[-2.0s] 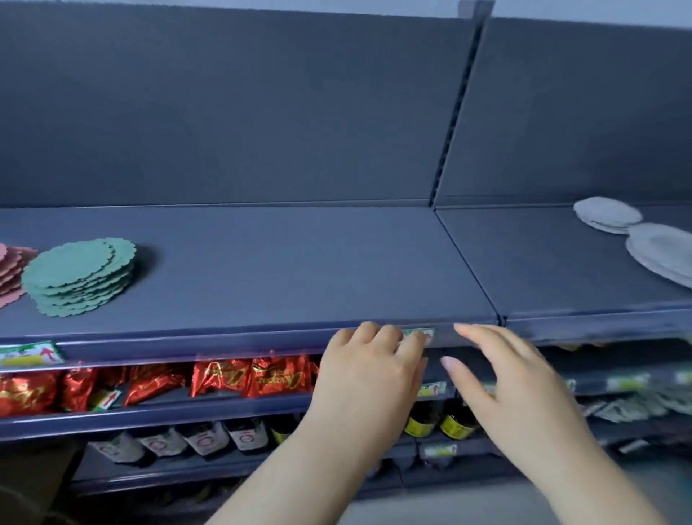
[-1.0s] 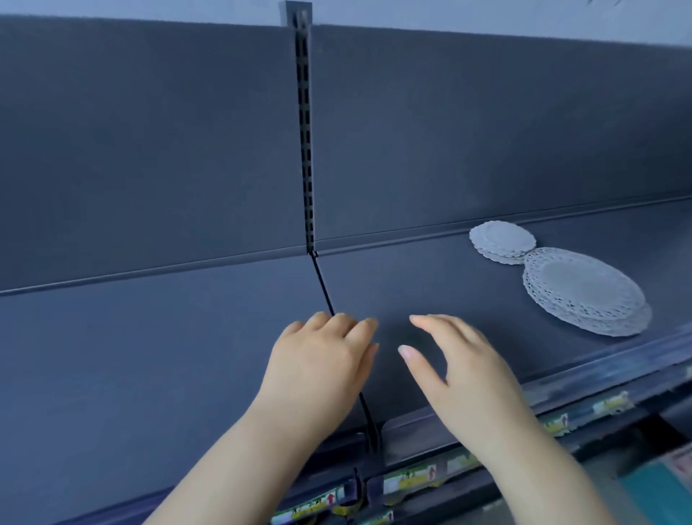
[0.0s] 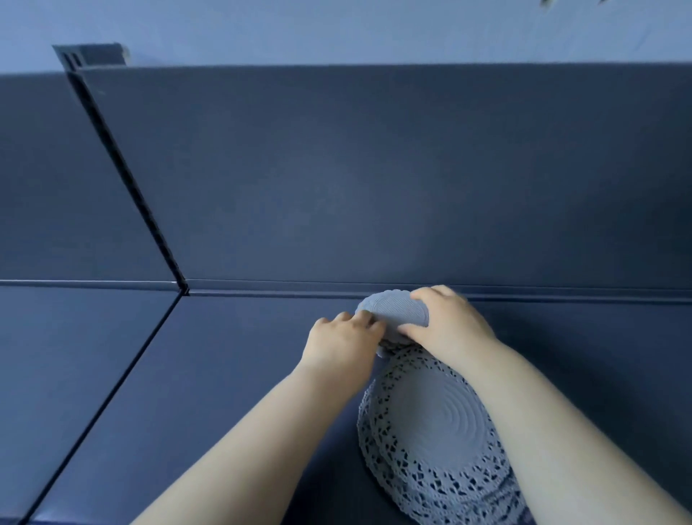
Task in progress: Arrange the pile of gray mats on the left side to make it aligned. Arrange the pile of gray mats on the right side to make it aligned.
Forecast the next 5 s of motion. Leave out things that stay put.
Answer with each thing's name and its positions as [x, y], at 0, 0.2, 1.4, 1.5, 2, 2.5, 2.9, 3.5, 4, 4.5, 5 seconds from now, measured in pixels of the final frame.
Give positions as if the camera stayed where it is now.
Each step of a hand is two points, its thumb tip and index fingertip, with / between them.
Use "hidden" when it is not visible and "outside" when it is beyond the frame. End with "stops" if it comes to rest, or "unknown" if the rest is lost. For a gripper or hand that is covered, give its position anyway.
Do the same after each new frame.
stack of small gray scalloped mats: [394, 317] [395, 316] [357, 282] [341, 285] [92, 354] outside outside outside outside outside outside
left hand: [363, 335]/[381, 314] [365, 343]/[382, 311] [344, 306]/[318, 269] [326, 307]/[306, 279] [50, 384]/outside outside outside outside outside outside outside
right hand: [398, 322]/[411, 289] [394, 329]/[427, 302] [365, 304]/[384, 272] [346, 307]/[369, 274] [61, 385]/[98, 360] outside outside outside outside outside outside

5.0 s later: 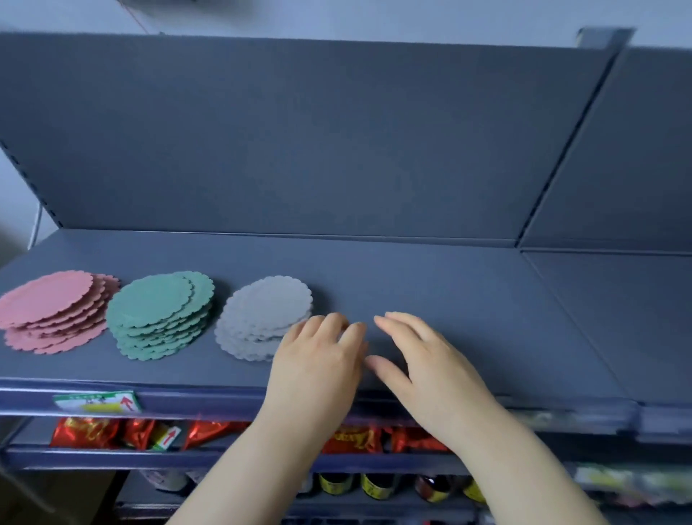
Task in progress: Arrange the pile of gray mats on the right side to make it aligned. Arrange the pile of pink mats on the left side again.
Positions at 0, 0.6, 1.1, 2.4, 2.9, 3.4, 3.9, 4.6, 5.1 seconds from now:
stack of large gray lace mats: outside outside outside outside outside outside outside [494, 318] [492, 320]
left hand: [356, 345]/[351, 345] outside/[676, 458] outside/[677, 345] outside outside outside outside [464, 298]/[453, 276] [464, 331]/[469, 289]
right hand: [365, 350]/[371, 300] outside outside outside outside outside outside [530, 302]/[568, 300] [517, 332]/[529, 276]

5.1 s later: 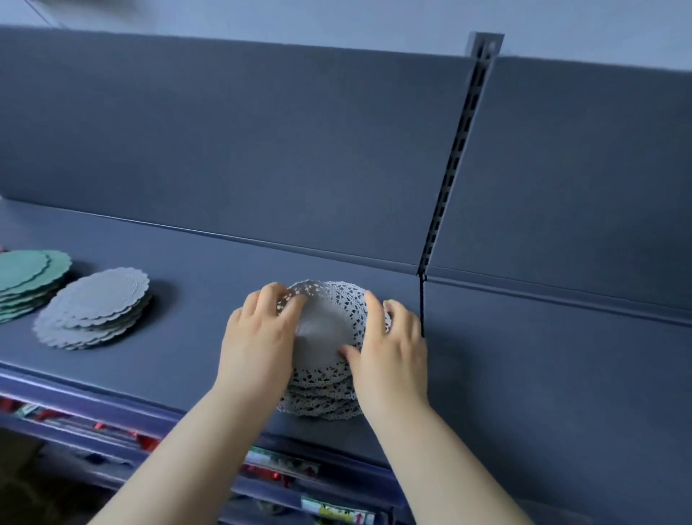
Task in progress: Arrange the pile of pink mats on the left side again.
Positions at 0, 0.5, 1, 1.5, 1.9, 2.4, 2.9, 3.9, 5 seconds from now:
stack of large gray lace mats: [327, 346] [344, 339] stops
left hand: [275, 354]/[296, 309] [252, 377]/[255, 370] outside/[30, 369] outside/[23, 347] outside/[25, 278] outside outside outside outside
right hand: [339, 364]/[368, 305] [272, 380]/[290, 341] outside/[31, 340] [19, 352]/[48, 316] [28, 281]/[40, 258] outside outside outside outside

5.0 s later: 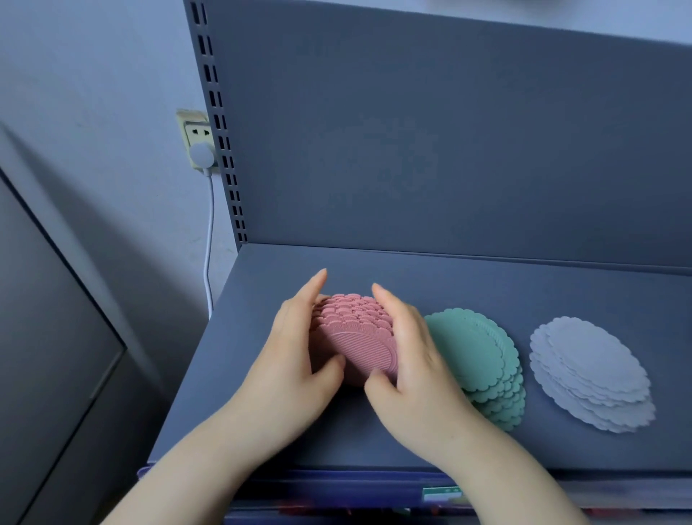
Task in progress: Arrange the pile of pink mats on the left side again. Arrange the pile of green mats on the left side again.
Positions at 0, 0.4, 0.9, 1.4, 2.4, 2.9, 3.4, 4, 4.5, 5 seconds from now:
stack of pink scalloped mats: [353, 338] [353, 334] [326, 337] [326, 342] [312, 345] stops
stack of green scalloped mats: [476, 363] [476, 363] [476, 363] [476, 363] [476, 368] [471, 364] [468, 360] [465, 316] [459, 332] [457, 332]
left hand: [338, 357]/[336, 276] [342, 359]/[338, 307] [317, 337]/[304, 288] [303, 358]/[303, 316] [474, 355]/[440, 287] [474, 358]/[439, 294] [475, 356]/[434, 293] [458, 327]/[467, 288] [454, 356]/[484, 289] [448, 353]/[452, 287]
right hand: [370, 368]/[362, 288] [356, 365]/[362, 294] [336, 343]/[352, 279] [326, 336]/[330, 322] [472, 368]/[494, 351] [474, 369]/[494, 352] [482, 375]/[469, 354] [473, 334]/[501, 284] [465, 348]/[472, 295] [492, 352]/[474, 285]

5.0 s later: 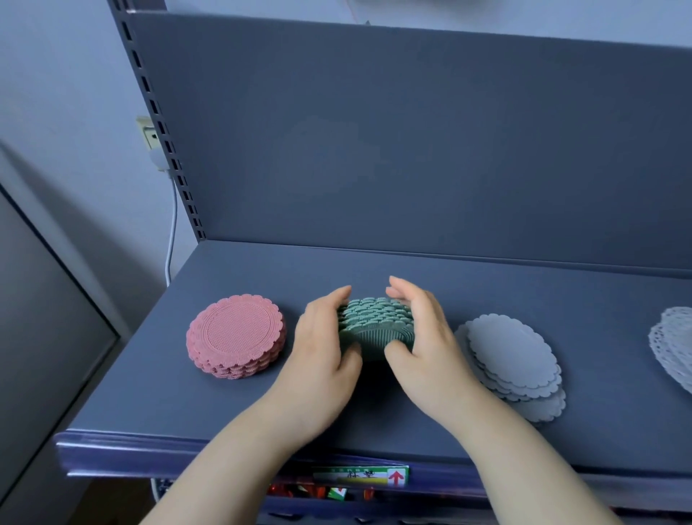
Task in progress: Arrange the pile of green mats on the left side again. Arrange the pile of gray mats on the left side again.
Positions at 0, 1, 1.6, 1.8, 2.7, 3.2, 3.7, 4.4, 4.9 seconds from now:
stack of small gray scalloped mats: [512, 364] [512, 364] [512, 364] [512, 364] [529, 368] [526, 366] [541, 349] [534, 355] [522, 350]
stack of green scalloped mats: [376, 327] [369, 346] [364, 348] [347, 345] stops
left hand: [351, 345]/[355, 283] [346, 334]/[330, 305] [336, 345]/[353, 345] [401, 340]/[408, 344] [475, 352]/[485, 324] [473, 348]/[459, 303] [511, 357]/[504, 284] [498, 368]/[508, 310] [488, 372]/[502, 314]
right hand: [395, 345]/[380, 281] [384, 333]/[390, 302] [432, 334]/[439, 320] [507, 337]/[514, 307] [500, 367]/[507, 320] [509, 362]/[505, 328] [524, 362]/[537, 304] [530, 365]/[538, 314] [525, 367]/[536, 301]

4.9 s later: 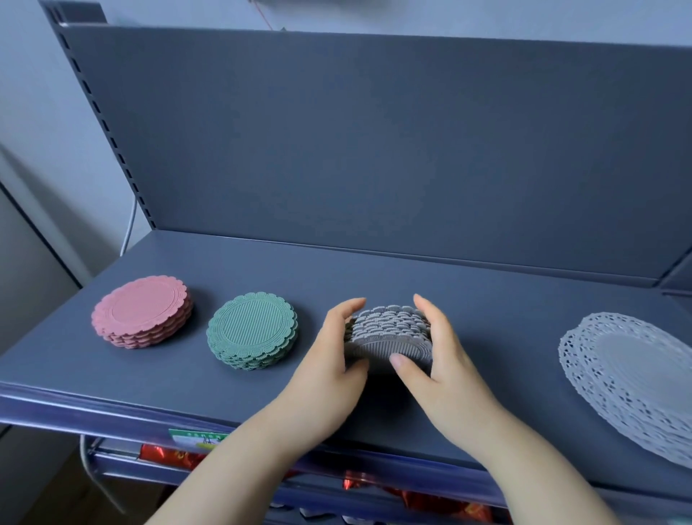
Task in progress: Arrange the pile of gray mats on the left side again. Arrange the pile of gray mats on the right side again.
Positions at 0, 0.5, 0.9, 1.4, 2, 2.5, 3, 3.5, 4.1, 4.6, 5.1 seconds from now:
stack of small gray scalloped mats: [389, 338] [391, 339] [382, 348] [385, 350] [361, 346] stops
stack of large gray lace mats: [634, 382] [634, 382] [634, 382] [634, 382] [634, 382] [634, 382] [630, 383] [632, 370] [675, 361] outside [674, 362]
left hand: [359, 358]/[369, 301] [370, 348]/[362, 301] [363, 340]/[358, 306] [364, 350]/[366, 352] [426, 355]/[414, 358] [635, 403]/[602, 381] [626, 420]/[603, 387] [646, 396]/[576, 328] outside/[640, 296] outside/[672, 306] [653, 379]/[673, 324]
right hand: [391, 354]/[410, 291] [407, 344]/[411, 300] [398, 340]/[416, 344] [394, 342]/[417, 318] [452, 369]/[450, 355] outside/[690, 376] outside outside outside outside outside

